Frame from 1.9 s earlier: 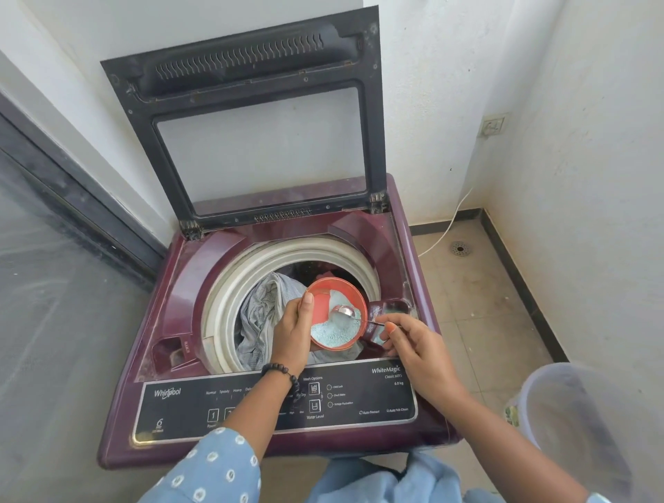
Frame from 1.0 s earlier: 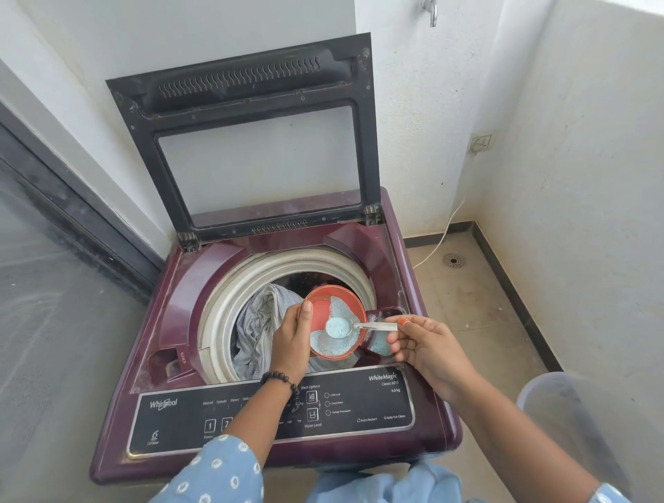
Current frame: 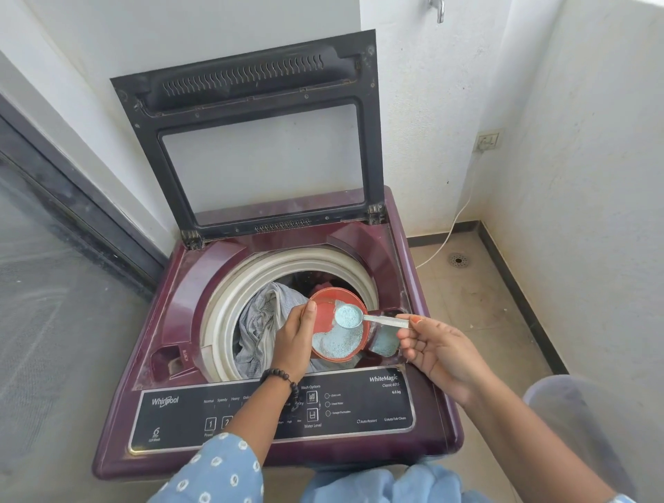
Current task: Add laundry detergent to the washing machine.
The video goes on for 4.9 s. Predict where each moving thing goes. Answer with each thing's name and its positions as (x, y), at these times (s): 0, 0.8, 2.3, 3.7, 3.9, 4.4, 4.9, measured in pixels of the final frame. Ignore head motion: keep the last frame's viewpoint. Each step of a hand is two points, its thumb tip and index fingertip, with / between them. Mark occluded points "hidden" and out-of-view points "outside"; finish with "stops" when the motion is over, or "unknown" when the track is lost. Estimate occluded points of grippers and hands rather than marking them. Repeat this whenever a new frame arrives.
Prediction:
red and green detergent bowl: (338, 325) (339, 330) (337, 329) (326, 321) (329, 322) (331, 324) (324, 322)
metal spoon: (370, 318) (415, 336) (352, 335) (346, 317) stops
left hand: (313, 298)/(320, 304) (315, 305)/(318, 317) (307, 308)/(320, 315) (297, 301)/(324, 307) (306, 299)/(327, 305) (304, 302)/(315, 296) (264, 296)/(277, 296)
right hand: (410, 321)/(395, 319) (454, 337)/(436, 334) (388, 329)/(372, 335) (318, 368)/(346, 289) (318, 367)/(348, 288) (316, 363)/(352, 283) (315, 355)/(355, 283)

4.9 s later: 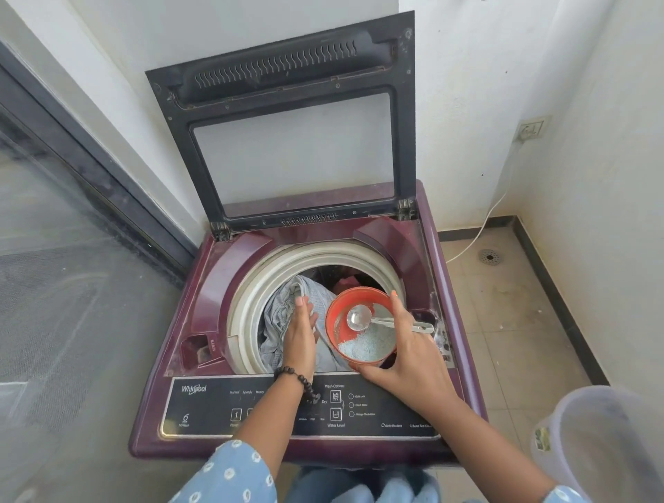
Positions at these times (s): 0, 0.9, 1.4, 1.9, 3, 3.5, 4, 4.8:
red and green detergent bowl: (362, 327) (385, 317) (425, 342) (562, 373) outside hidden hidden hidden
metal spoon: (386, 323) (408, 321) (456, 353) (619, 395) hidden hidden hidden hidden
left hand: (300, 295)/(311, 295) (317, 302)/(325, 296) (369, 290)/(384, 266) (502, 310)/(506, 275) unknown
right hand: (353, 361)/(395, 287) (357, 353)/(419, 288) (387, 385)/(478, 313) (523, 424)/(650, 348) unknown

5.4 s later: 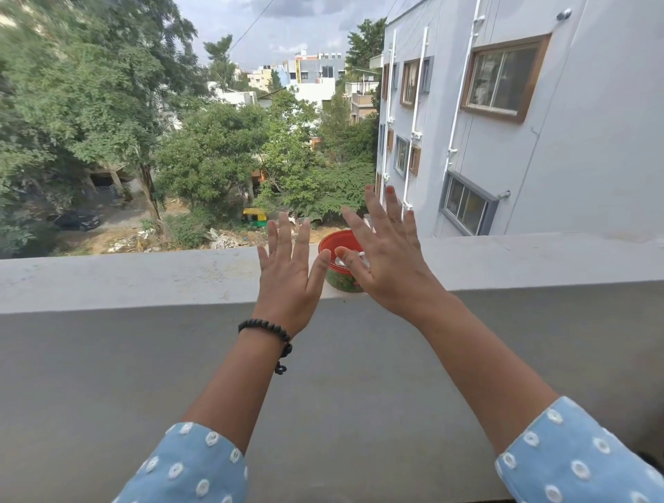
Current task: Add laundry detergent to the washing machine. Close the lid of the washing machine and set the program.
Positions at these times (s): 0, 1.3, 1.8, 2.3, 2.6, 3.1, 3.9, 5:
left hand: (328, 251)/(307, 216) (263, 364)/(204, 322) (295, 461)/(213, 422) outside unknown
right hand: (339, 246)/(344, 203) (259, 344)/(243, 287) (285, 426)/(266, 355) outside outside unknown

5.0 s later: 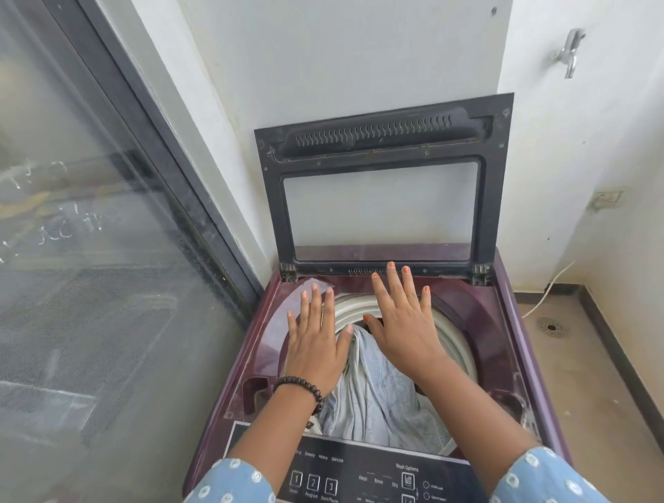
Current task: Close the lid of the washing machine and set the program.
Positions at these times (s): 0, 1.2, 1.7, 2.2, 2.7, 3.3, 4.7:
washing machine lid with glass window: (380, 199) (380, 199) (378, 203) (375, 202) (373, 211) (374, 224) (379, 288)
left hand: (346, 320)/(326, 285) (338, 148)/(332, 115) (343, 147)/(332, 116) (338, 165)/(322, 120) (335, 191)/(313, 142) (333, 222)/(307, 173) (318, 385)/(292, 329)
right hand: (366, 310)/(377, 270) (371, 155)/(381, 112) (370, 150)/(382, 105) (371, 165)/(380, 111) (373, 193)/(379, 132) (383, 212)/(378, 155) (347, 347)/(379, 324)

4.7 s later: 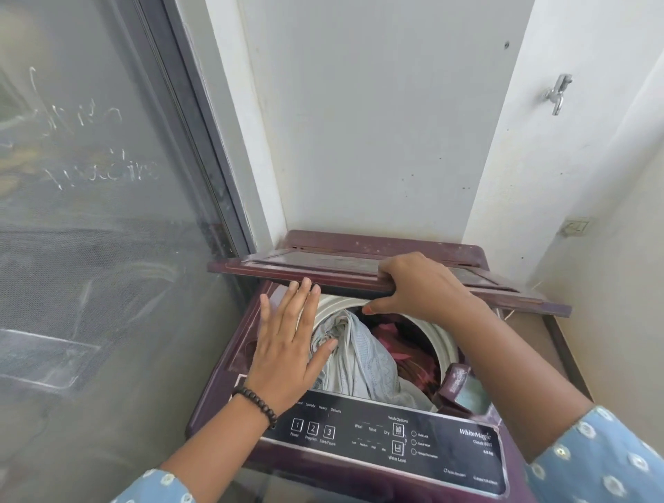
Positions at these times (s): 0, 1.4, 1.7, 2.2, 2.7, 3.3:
washing machine lid with glass window: (382, 270) (378, 313) stops
left hand: (333, 335)/(315, 285) (298, 331)/(314, 363) (297, 334)/(315, 364) (304, 347)/(332, 383) (301, 365)/(318, 403) (298, 371)/(321, 401)
right hand: (362, 305)/(392, 287) (364, 363)/(383, 384) (366, 364)/(383, 387) (315, 402)/(340, 377) (296, 424)/(336, 363) (289, 426)/(336, 365)

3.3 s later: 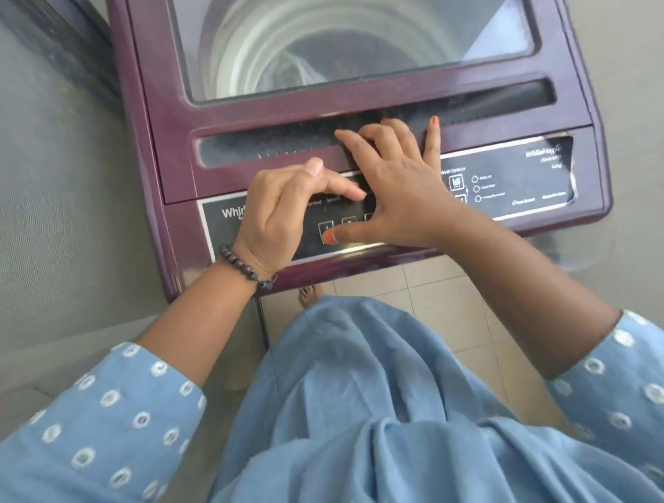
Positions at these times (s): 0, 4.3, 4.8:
right hand: (321, 235)/(341, 132) (347, 217)/(352, 132) (346, 218)/(354, 133)

